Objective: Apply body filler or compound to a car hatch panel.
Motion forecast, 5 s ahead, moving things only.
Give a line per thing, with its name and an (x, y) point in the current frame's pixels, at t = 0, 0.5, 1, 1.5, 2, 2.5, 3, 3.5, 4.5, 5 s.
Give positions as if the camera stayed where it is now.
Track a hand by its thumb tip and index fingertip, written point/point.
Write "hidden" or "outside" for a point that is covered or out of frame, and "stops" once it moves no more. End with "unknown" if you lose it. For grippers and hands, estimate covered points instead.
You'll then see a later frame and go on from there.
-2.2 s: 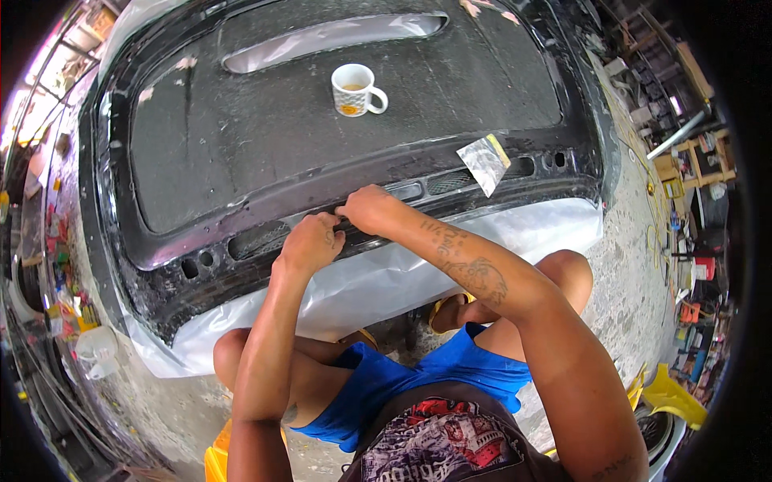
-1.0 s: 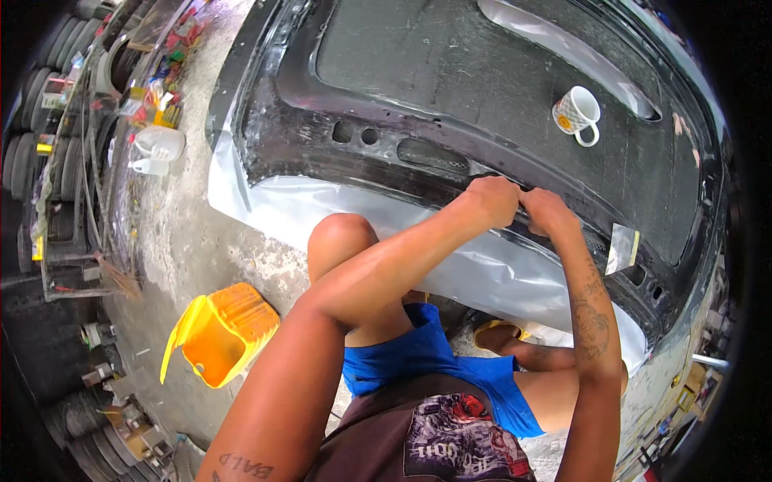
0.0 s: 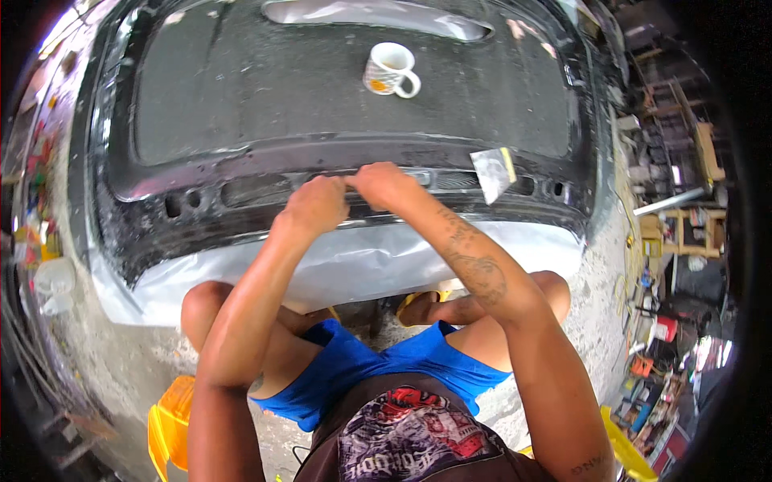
left hand: (343, 202)/(339, 194) (341, 204)/(337, 193) (343, 204)/(342, 197) (371, 194)/(369, 181) (365, 200)/(371, 192) (345, 203)/(341, 192) stops
right hand: (359, 189)/(353, 187) (352, 186)/(350, 187) (368, 191)/(356, 187) (408, 181)/(387, 170) (392, 184)/(379, 181) (371, 190)/(352, 184) (364, 189)/(350, 185) unknown

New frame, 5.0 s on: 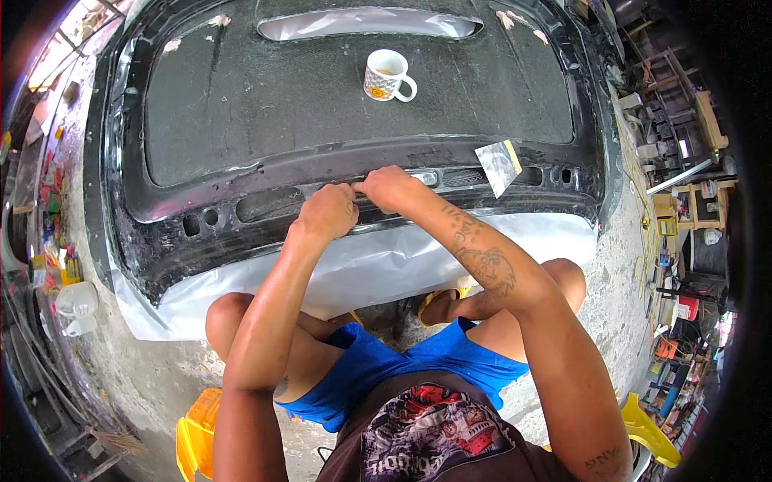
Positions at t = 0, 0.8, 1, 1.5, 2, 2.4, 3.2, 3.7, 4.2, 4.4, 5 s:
left hand: (353, 207)/(350, 197) (353, 213)/(350, 202) (354, 214)/(351, 202) (355, 220)/(351, 204) (357, 221)/(352, 204) (356, 218)/(349, 203) (355, 220)/(347, 204) (316, 184)/(309, 172) (259, 163)/(260, 155) (241, 161)/(243, 153) (322, 133)/(323, 128)
right hand: (369, 195)/(363, 194) (371, 206)/(358, 199) (374, 209)/(360, 201) (375, 213)/(360, 204) (384, 226)/(384, 224) (386, 228)/(384, 225) (385, 226)/(383, 225) (377, 208)/(375, 207) (390, 204)/(367, 199) (395, 201)/(358, 193) (386, 202)/(366, 198)

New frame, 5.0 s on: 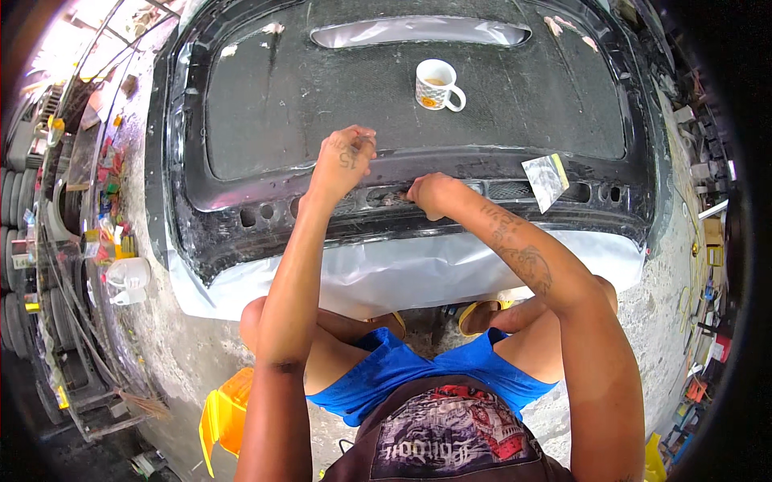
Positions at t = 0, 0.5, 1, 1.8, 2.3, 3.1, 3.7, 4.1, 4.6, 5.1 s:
white patterned coffee mug: (434, 84) (434, 84) (434, 84) (413, 118) (298, 469) outside hidden hidden hidden (468, 292)
left hand: (372, 142)/(373, 136) (389, 134)/(390, 128) (483, 107)/(472, 101) (387, 146)/(377, 177) outside/(248, 452) outside unknown
right hand: (435, 210)/(416, 204) (445, 206)/(417, 195) (440, 211)/(424, 205) (435, 204)/(413, 197) (450, 204)/(411, 195) (448, 205)/(408, 193) (443, 202)/(407, 191) (413, 200)/(418, 193) (427, 199)/(425, 196) (428, 196)/(421, 191)

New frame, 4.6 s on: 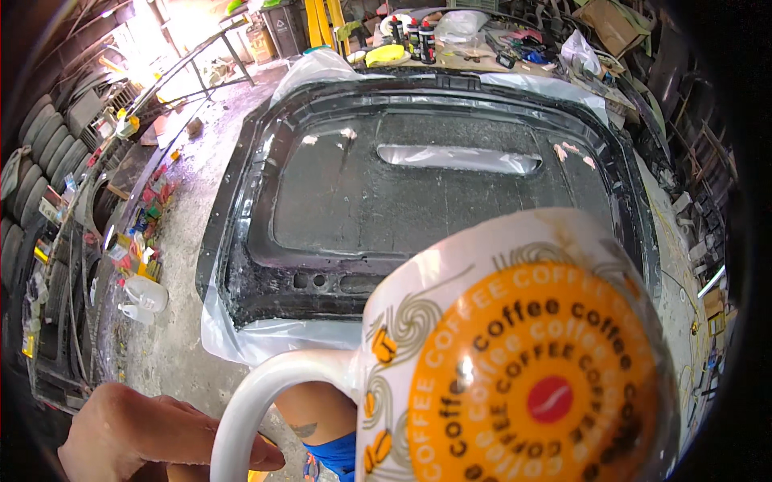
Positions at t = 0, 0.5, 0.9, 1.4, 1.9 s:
white patterned coffee mug: (516, 355) (484, 263) (466, 207) (461, 215) (463, 236)
left hand: outside (404, 280)/(400, 295) (450, 215)/(444, 230) (455, 220)/(448, 230) (358, 334)/(364, 322)
right hand: (445, 296)/(444, 295) (446, 293)/(441, 289) (435, 303)/(430, 299) (430, 303)/(426, 296) (455, 296)/(438, 292)

